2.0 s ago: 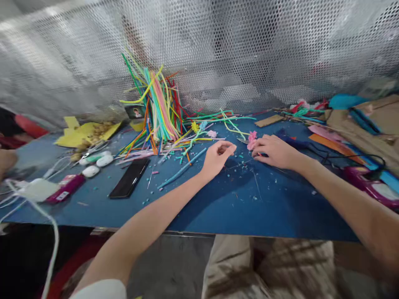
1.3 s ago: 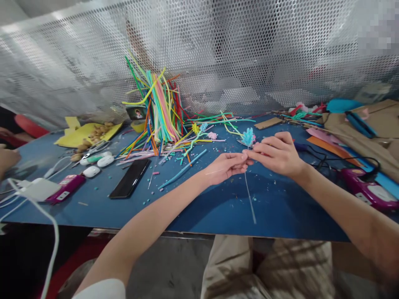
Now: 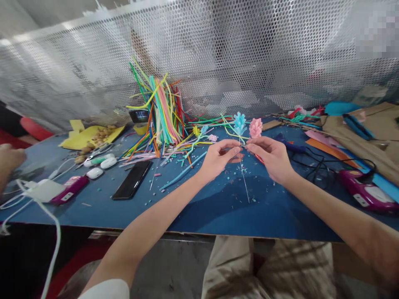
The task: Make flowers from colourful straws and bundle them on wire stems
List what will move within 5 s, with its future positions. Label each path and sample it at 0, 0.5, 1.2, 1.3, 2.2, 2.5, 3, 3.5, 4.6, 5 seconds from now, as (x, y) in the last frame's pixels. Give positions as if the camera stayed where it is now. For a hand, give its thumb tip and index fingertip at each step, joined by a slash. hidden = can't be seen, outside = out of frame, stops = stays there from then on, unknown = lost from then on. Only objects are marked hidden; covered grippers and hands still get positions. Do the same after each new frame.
blue flower on a wire stem: (239, 125) (242, 127) (239, 128) (237, 127) (234, 134) (235, 134) (222, 135) (223, 133) (213, 131) (212, 129)
pink flower on a wire stem: (256, 128) (257, 131) (252, 132) (251, 131) (253, 135) (251, 135) (233, 128) hidden (210, 141) (209, 139)
left hand: (242, 150)/(241, 146) (244, 153)/(242, 149) (241, 153)/(239, 150) (240, 152)/(238, 149) (243, 158)/(241, 151) (242, 158)/(241, 152) (237, 152)/(236, 150) (241, 155)/(242, 154) (238, 147)/(239, 147) (234, 145)/(235, 143)
right hand: (249, 147)/(248, 144) (249, 147)/(250, 145) (262, 136)/(260, 136) (263, 135)/(260, 137) (251, 149)/(251, 149) (248, 154)/(246, 152) (239, 164)/(241, 169) (244, 158)/(242, 164) (240, 155)/(238, 160) (240, 156)/(237, 161)

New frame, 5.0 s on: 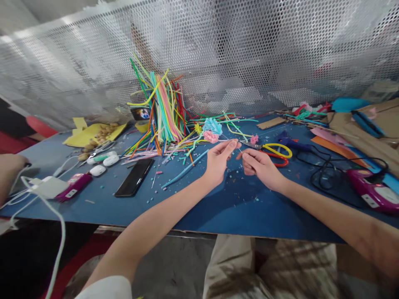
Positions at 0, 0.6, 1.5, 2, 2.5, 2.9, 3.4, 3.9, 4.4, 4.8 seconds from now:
blue flower on a wire stem: (213, 126) (228, 115) (257, 123) (270, 141) (276, 143) (278, 137) (280, 138) (275, 141) (267, 142) (269, 142)
pink flower on a wire stem: (211, 137) (218, 120) (245, 116) (260, 127) (267, 126) (267, 121) (268, 122) (263, 129) (254, 135) (256, 132)
left hand: (237, 142)/(238, 141) (232, 138)/(234, 141) (239, 147)/(241, 145) (243, 153)/(242, 151) (243, 154)/(245, 152) (243, 152)/(243, 151) (242, 156)/(245, 151) (245, 159)/(246, 151) (241, 159)/(247, 152) (240, 159)/(247, 152)
right hand: (243, 155)/(239, 160) (251, 147)/(245, 146) (249, 154)/(241, 146) (249, 149)/(245, 149) (249, 150)/(249, 149) (249, 150)/(248, 148) (251, 149)/(251, 147) (251, 148)/(250, 148) stops

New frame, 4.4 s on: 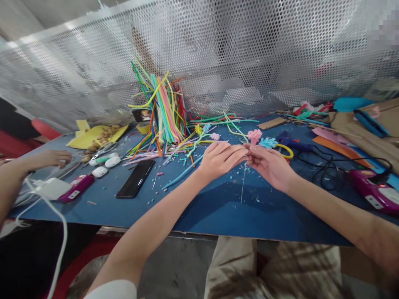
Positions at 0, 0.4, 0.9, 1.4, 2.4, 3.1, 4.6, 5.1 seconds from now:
blue flower on a wire stem: (268, 143) (269, 143) (277, 142) (278, 141) (279, 139) (277, 136) (272, 139) (260, 163)
pink flower on a wire stem: (254, 135) (256, 133) (266, 127) (266, 126) (270, 122) (267, 121) (268, 123) (265, 153)
left hand: (241, 160)/(247, 152) (241, 160)/(247, 152) (246, 161)/(247, 154) (247, 161)/(248, 154) (244, 156)/(246, 151) (245, 151)/(247, 150) (240, 150)/(242, 147) (240, 158)/(241, 157)
right hand: (250, 148)/(246, 147) (250, 149)/(248, 149) (252, 149)/(253, 146) (253, 148)/(253, 145) (252, 149)/(252, 147) (255, 145)/(253, 146) (261, 142)/(257, 143) (255, 156)/(249, 149)

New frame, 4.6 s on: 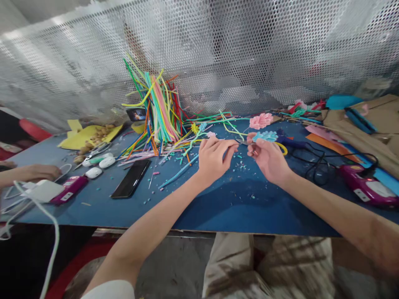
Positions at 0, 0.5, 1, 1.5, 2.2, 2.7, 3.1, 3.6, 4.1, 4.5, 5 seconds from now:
blue flower on a wire stem: (266, 137) (255, 160) (256, 164) (255, 164) (254, 164) (250, 151) (257, 145) (259, 142) (262, 142) (266, 143) (267, 141)
pink flower on a wire stem: (261, 121) (260, 150) (260, 152) (259, 154) (258, 154) (257, 140) (257, 134) (259, 132) (262, 130) stops
left hand: (235, 148)/(237, 146) (236, 156)/(236, 155) (237, 159)/(237, 158) (238, 159)/(238, 157) (238, 160)/(237, 158) (232, 150)/(232, 150) (232, 149)/(232, 148) (232, 149)/(233, 148) (235, 150)/(234, 149) stops
right hand: (255, 140)/(251, 141) (250, 154)/(244, 148) (248, 155)/(247, 156) (248, 155)/(247, 156) (245, 156)/(246, 158) (249, 149)/(258, 124) (245, 149)/(246, 149) (249, 145)/(252, 146) (248, 146)/(249, 143) (245, 149)/(243, 146) (249, 144)/(249, 145)

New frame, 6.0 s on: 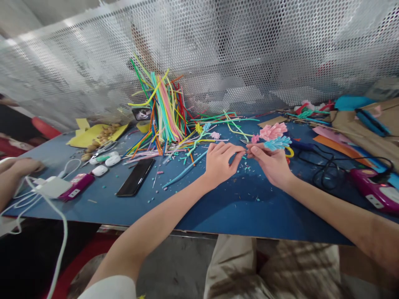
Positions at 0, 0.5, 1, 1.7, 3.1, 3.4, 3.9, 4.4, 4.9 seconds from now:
blue flower on a wire stem: (277, 144) (277, 143) (285, 141) (285, 134) (280, 137) (278, 139) (279, 139) (283, 142) (293, 144)
pink flower on a wire stem: (273, 131) (272, 130) (280, 128) (274, 118) (271, 122) (271, 124) (268, 122) (276, 125) (284, 126)
left hand: (244, 153)/(244, 152) (243, 153)/(244, 152) (244, 152)/(244, 150) (248, 157)/(251, 148) (246, 154)/(245, 150) (240, 152)/(249, 146) (241, 151)/(248, 145) (239, 151)/(250, 147) (247, 148)/(246, 144)

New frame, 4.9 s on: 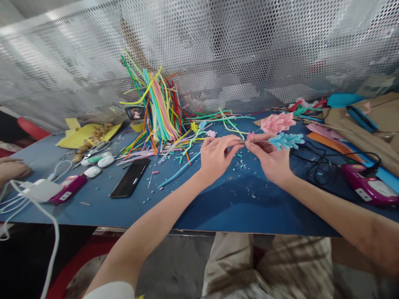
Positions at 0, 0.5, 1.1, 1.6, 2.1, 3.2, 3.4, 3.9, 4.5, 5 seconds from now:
blue flower on a wire stem: (286, 141) (282, 133) (286, 138) (284, 135) (282, 136) (288, 117) (284, 118) (284, 122) (288, 121) (278, 136)
pink flower on a wire stem: (277, 123) (274, 116) (274, 120) (280, 121) (271, 120) (266, 105) (264, 110) (265, 108) (273, 112) (266, 125)
left hand: (241, 146)/(240, 142) (241, 151)/(242, 146) (243, 149)/(242, 152) (242, 147)/(238, 145) (235, 148)/(242, 143) (245, 150)/(246, 155) (245, 154)/(246, 150) (245, 153)/(244, 151) (238, 147)/(236, 143) (233, 148)/(240, 143)
right hand: (248, 145)/(251, 143) (248, 144)/(252, 142) (247, 146)/(251, 142) (248, 144)/(252, 141) (247, 144)/(248, 142) (253, 142)/(251, 146) (252, 141)/(251, 144) (251, 143)/(252, 145) (256, 135)/(255, 136) (249, 141)/(247, 143)

